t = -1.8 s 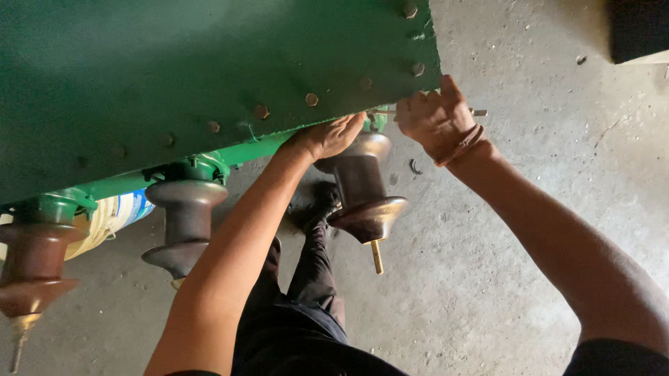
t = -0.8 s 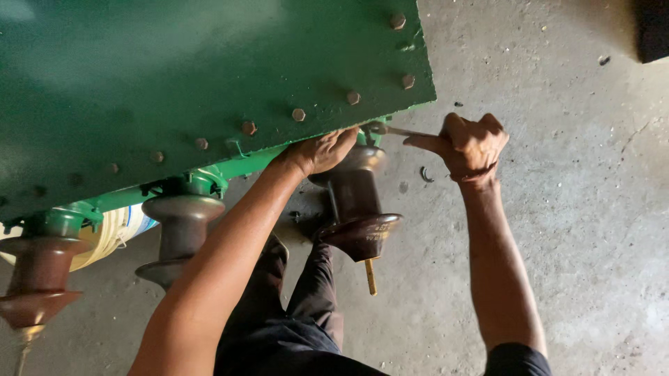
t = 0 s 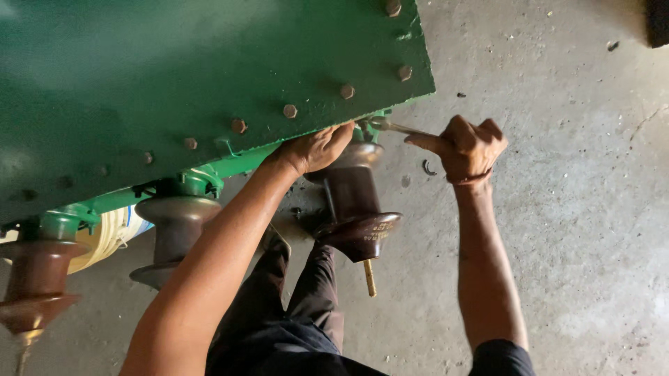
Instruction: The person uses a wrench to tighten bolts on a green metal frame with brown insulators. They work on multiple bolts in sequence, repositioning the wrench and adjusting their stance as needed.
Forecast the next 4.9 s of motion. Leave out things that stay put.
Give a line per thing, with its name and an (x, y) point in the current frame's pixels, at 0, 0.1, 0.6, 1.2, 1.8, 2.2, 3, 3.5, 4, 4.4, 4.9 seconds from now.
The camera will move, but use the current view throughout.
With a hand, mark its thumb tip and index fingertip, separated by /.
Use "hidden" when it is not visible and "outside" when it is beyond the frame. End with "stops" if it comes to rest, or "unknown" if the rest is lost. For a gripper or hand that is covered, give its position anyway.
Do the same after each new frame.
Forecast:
silver open-ended wrench: (421, 134) (424, 127) (394, 143) (379, 146) (415, 131) (425, 127) (398, 143) (389, 144) (393, 149) (400, 137) (394, 146)
right hand: (405, 141)/(448, 149) (405, 138)/(453, 139) (388, 145)/(404, 153) (384, 147)/(393, 155) (388, 138)/(428, 139) (421, 141)/(461, 141) (400, 141)/(413, 159) (393, 136)/(412, 152) (395, 143)/(409, 155) (393, 140)/(424, 147) (394, 137)/(424, 149)

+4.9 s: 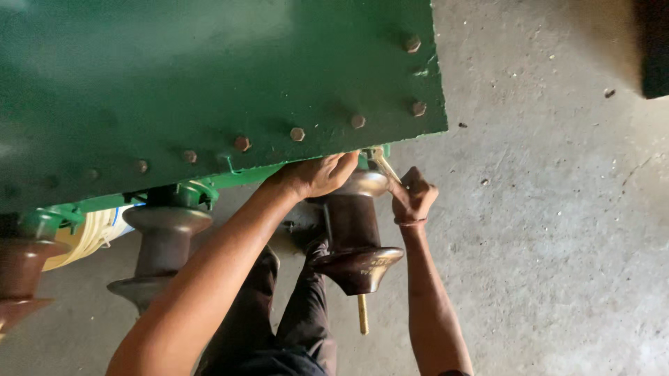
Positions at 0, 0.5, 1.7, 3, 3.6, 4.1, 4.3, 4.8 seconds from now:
silver open-ended wrench: (391, 172) (393, 170) (427, 147) (427, 157) (359, 243) (380, 297) (358, 288) (285, 260)
left hand: (353, 154)/(357, 136) (352, 150)/(357, 143) (339, 162)/(341, 147) (318, 181)/(317, 150) (307, 198)/(288, 161) (272, 175)/(254, 160) (309, 172)/(302, 163) (291, 204)/(300, 209)
right hand: (392, 164)/(420, 178) (386, 176)/(417, 182) (422, 160)/(468, 163) (421, 161)/(443, 174) (363, 251)/(370, 266) (375, 292)/(378, 313) (356, 303)/(360, 323) (273, 272)/(279, 283)

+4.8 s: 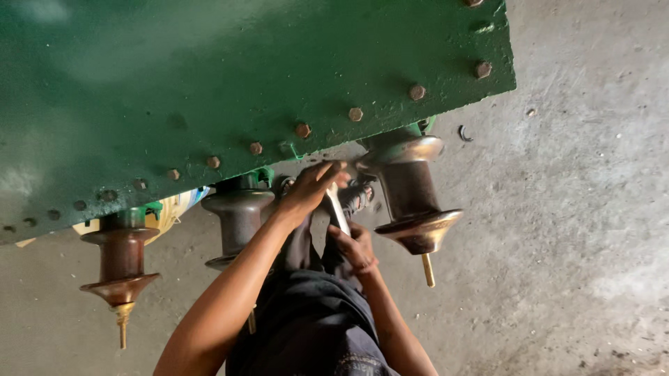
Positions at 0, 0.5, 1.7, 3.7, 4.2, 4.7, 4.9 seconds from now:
silver open-ended wrench: (340, 214) (330, 176) hidden (323, 162) (300, 172) (307, 225) (330, 240)
left hand: (340, 162)/(348, 165) (337, 154)/(337, 153) (326, 196)/(328, 171) unknown
right hand: (331, 226)/(337, 234) (333, 168)/(319, 186) (330, 141)/(325, 144) (332, 156)/(310, 175) (336, 149)/(308, 171) (294, 216)/(291, 220) (319, 226)/(319, 245)

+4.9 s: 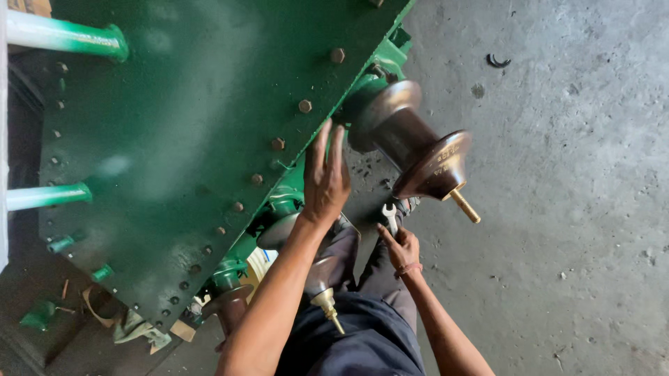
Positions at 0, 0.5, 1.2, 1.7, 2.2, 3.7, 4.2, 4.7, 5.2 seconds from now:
silver open-ended wrench: (394, 229) (387, 235) (345, 195) (344, 148) (331, 163) (333, 162) (338, 176) (354, 145) (349, 161)
left hand: (339, 153)/(341, 125) (329, 121)/(340, 105) (329, 127)/(333, 101) (323, 116)/(323, 95) (328, 116)/(331, 94) (329, 122)/(328, 104) (324, 132)/(324, 117) (332, 122)/(336, 105) (331, 110)/(324, 92)
right hand: (376, 220)/(388, 238) (369, 229)/(386, 247) (344, 191)/(343, 212) (345, 140)/(336, 163) (346, 134)/(332, 159) (347, 141)/(329, 159) (342, 164)/(330, 186) (351, 139)/(345, 161) (361, 134)/(351, 162)

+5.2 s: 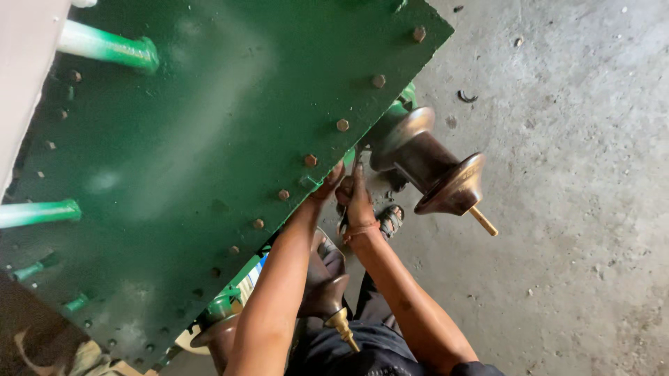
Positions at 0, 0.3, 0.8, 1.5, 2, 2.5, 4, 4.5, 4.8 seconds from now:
silver open-ended wrench: (352, 183) (338, 206) (355, 181) (348, 184) (355, 181) (357, 169) (355, 168) (350, 164) (355, 170)
left hand: (336, 135)/(329, 117) (338, 146)/(333, 130) (334, 145)/(336, 131) (333, 139)/(335, 122) (341, 146)/(338, 126) (337, 145)/(342, 132) (334, 150)/(337, 133) (335, 149)/(340, 136) (329, 147)/(326, 128)
right hand: (364, 158)/(354, 183) (348, 181)/(340, 208) (355, 173)/(349, 196) (356, 159)/(345, 185) (358, 174)/(351, 199) (356, 154)/(351, 163) (353, 154)/(349, 160) (352, 156)/(344, 181) (355, 155)/(349, 181)

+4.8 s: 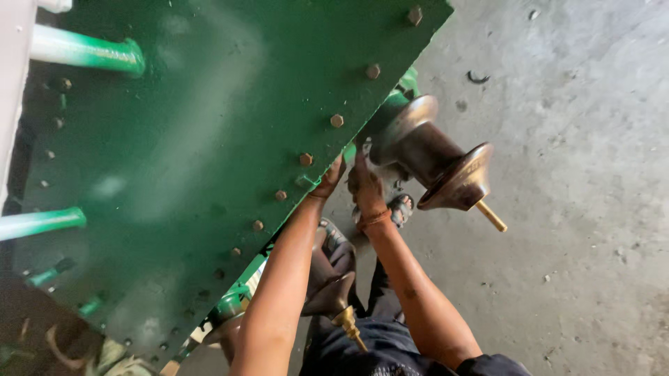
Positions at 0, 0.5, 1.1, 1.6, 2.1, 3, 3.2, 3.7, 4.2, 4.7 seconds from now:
silver open-ended wrench: (360, 162) (351, 173) hidden hidden hidden (399, 102) (392, 103) (394, 102) (390, 106) (389, 111)
left hand: (332, 139)/(328, 119) (325, 119)/(318, 90) (339, 106)/(339, 74) (326, 102)/(325, 80) (308, 119)/(301, 97) (300, 133)/(297, 140) (323, 122)/(320, 131) (304, 98)/(297, 112) (302, 115)/(300, 126) (309, 131)/(302, 144)
right hand: (359, 146)/(354, 174) (361, 126)/(346, 141) (375, 118)/(389, 134) unknown

